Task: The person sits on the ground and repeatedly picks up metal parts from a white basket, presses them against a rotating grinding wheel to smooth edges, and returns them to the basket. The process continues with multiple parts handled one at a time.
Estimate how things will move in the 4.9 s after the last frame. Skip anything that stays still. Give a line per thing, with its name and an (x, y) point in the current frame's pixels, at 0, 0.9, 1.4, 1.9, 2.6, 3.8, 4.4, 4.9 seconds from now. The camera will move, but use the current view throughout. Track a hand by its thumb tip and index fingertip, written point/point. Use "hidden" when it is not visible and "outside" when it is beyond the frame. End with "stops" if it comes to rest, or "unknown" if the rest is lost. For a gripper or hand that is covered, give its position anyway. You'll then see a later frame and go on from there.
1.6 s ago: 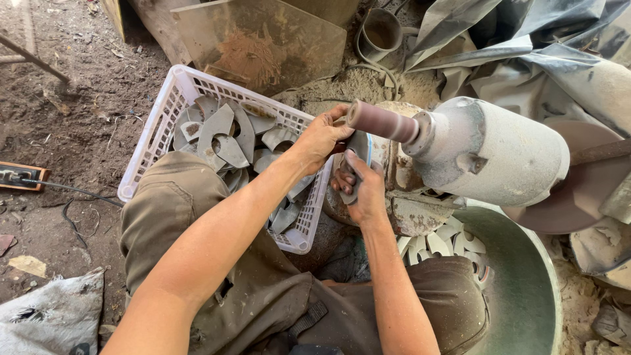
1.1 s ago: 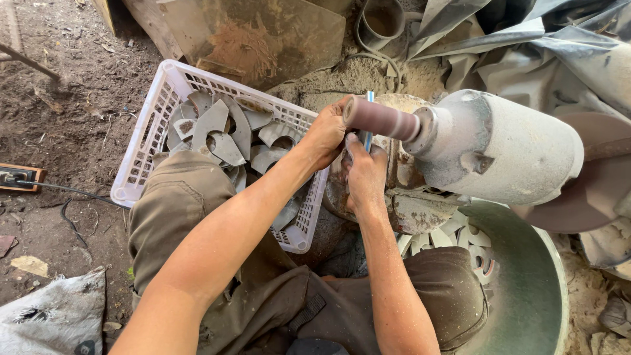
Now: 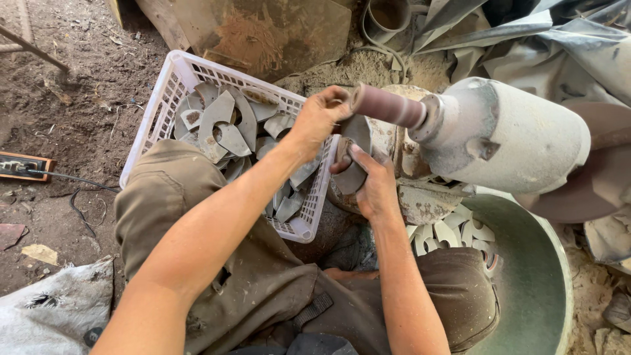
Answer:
curved grey plate with blue-striped edge: (354, 150) (359, 141) (371, 123) (373, 123) (449, 222) hidden hidden hidden
curved grey plate with orange-striped edge: hidden hidden hidden hidden (311, 146) (353, 112) (389, 90) (394, 88)
left hand: (353, 104)/(354, 104) (357, 109)/(365, 101) (363, 102)/(371, 91) (367, 101)/(372, 90) (295, 154)/(295, 147) (341, 108)/(347, 105) (365, 111)/(371, 108) (373, 96)/(381, 97)
right hand: (355, 150)/(351, 150) (346, 141)/(345, 153) (353, 127)/(355, 134) (354, 129)/(355, 137) (456, 239)/(466, 245) (331, 147)/(336, 135) (349, 130)/(348, 135) (356, 124)/(353, 124)

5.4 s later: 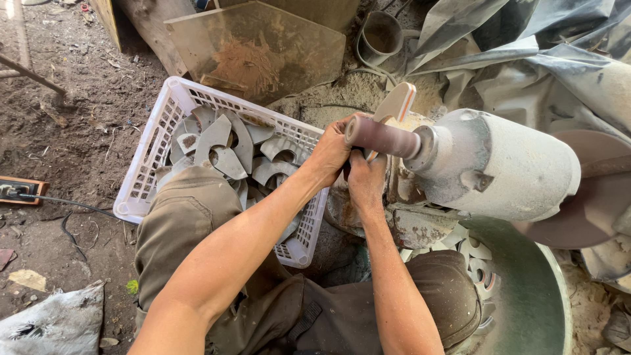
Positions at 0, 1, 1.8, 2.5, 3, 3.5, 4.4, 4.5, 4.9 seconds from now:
curved grey plate with orange-striped edge: (389, 116) (388, 113) (388, 116) (384, 116) (384, 115) (388, 116) (324, 174) (319, 173) (354, 136)
left hand: (370, 126)/(377, 125) (370, 127)/(374, 133) (365, 140)/(374, 139) (364, 126)/(371, 123) (365, 129)/(371, 122) (366, 138)/(373, 138) (324, 162)/(323, 167) (317, 169)/(319, 164) (346, 132)/(353, 125)
right hand: (352, 147)/(349, 144) (354, 152)/(348, 155) (354, 159)/(350, 164) (347, 146)/(348, 144) (349, 146)/(351, 142) (353, 159)/(347, 166) (330, 190)/(335, 163) (332, 175)/(346, 146) (354, 147)/(334, 155)

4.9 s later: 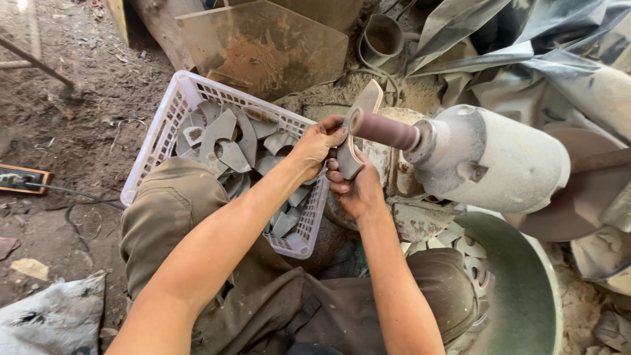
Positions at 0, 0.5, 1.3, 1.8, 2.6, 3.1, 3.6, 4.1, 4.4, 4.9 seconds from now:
curved grey plate with orange-striped edge: (355, 133) (378, 108) (385, 91) (386, 91) (387, 95) (385, 105) (388, 98) (389, 97) (388, 106) (340, 136)
left hand: (347, 130)/(354, 124) (359, 123)/(368, 117) (362, 103)/(370, 103) (363, 103)/(369, 105) (364, 106)/(370, 106) (362, 126)/(371, 124) (364, 109)/(370, 109) (364, 109)/(372, 111) (366, 123)/(373, 125) (313, 103)/(335, 113)
right hand: (355, 144)/(336, 151) (365, 141)/(354, 146) (378, 125)/(358, 134) (377, 124)/(358, 135) (370, 132)/(361, 143) (373, 138)/(358, 148) (371, 133)/(361, 141) (372, 133)/(360, 143) (374, 141)/(359, 149) (368, 148)/(350, 154)

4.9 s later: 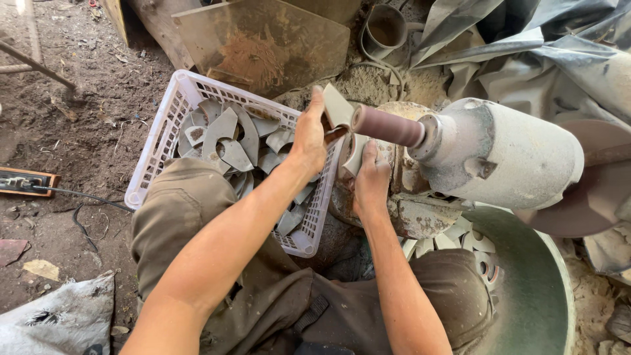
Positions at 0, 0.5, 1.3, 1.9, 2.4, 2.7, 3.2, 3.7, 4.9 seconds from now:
curved grey plate with orange-striped edge: (343, 130) (364, 160) (372, 141) (374, 143) (386, 215) (508, 300) hidden hidden hidden
curved grey plate with black-striped edge: hidden hidden hidden hidden hidden hidden (294, 149) (339, 141) (371, 101)
left hand: (317, 96)/(338, 107) (355, 115)/(361, 113) (369, 125)/(375, 114) (367, 124)/(372, 116) (295, 142)/(295, 132) (284, 158)/(286, 152) (275, 159)/(278, 157) (324, 126)/(327, 101) (353, 112)/(363, 113)
right hand: (372, 143)/(353, 149) (365, 154)/(356, 164) (357, 146)/(358, 154) (356, 148)/(358, 159) (391, 224)/(403, 222) (513, 273)/(548, 265) (324, 203)/(338, 167) (329, 175)/(330, 178) (342, 136)/(338, 138)

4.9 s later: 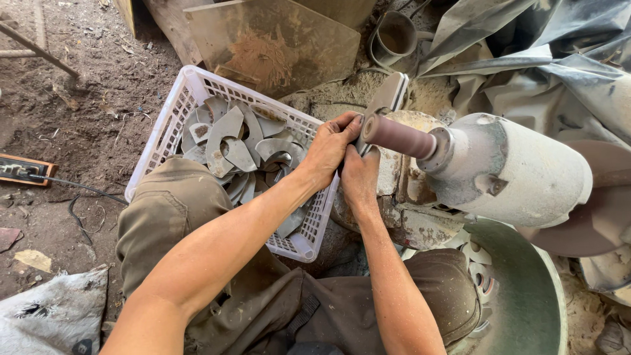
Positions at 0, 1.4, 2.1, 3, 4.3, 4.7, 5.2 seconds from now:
curved grey plate with black-striped edge: (379, 110) (383, 108) (384, 109) (382, 111) (355, 147) (343, 160) (350, 126)
left hand: (360, 120)/(370, 122) (364, 117)/(375, 122) (363, 116)/(374, 121) (361, 129)/(373, 136) (346, 127)/(353, 132) (332, 114)/(338, 134) (341, 133)/(347, 126)
right hand: (347, 143)/(343, 145) (350, 138)/(342, 141) (351, 139)/(343, 142) (350, 151)/(342, 156) (349, 178)/(342, 182) (362, 185)/(366, 168) (365, 160)/(344, 167)

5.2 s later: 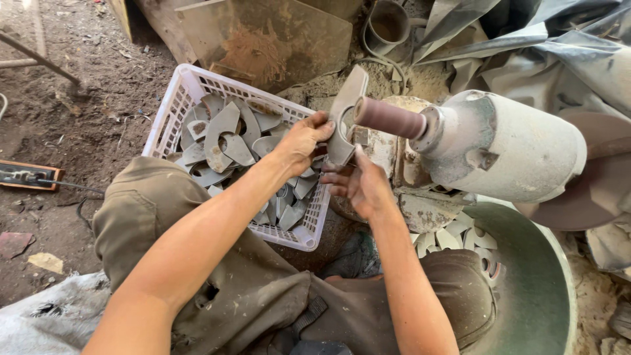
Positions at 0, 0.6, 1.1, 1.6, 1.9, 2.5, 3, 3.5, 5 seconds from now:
curved grey plate with black-striped edge: (341, 116) (391, 90) (392, 84) (393, 83) (392, 83) (393, 92) (391, 96) (393, 88) (369, 102)
left hand: (333, 124)/(339, 117) (363, 111)/(372, 108) (368, 96)/(371, 95) (367, 96)/(370, 96) (368, 96)/(370, 97) (361, 109)/(369, 122) (363, 121)/(360, 135) (361, 105)/(369, 104) (356, 122)/(364, 124)
right hand: (357, 148)/(338, 157) (368, 131)/(359, 137) (373, 128)/(361, 132) (373, 127)/(363, 132) (370, 126)/(363, 132) (371, 129)/(362, 139) (369, 136)/(360, 147) (374, 128)/(361, 136) (373, 136)/(357, 147)

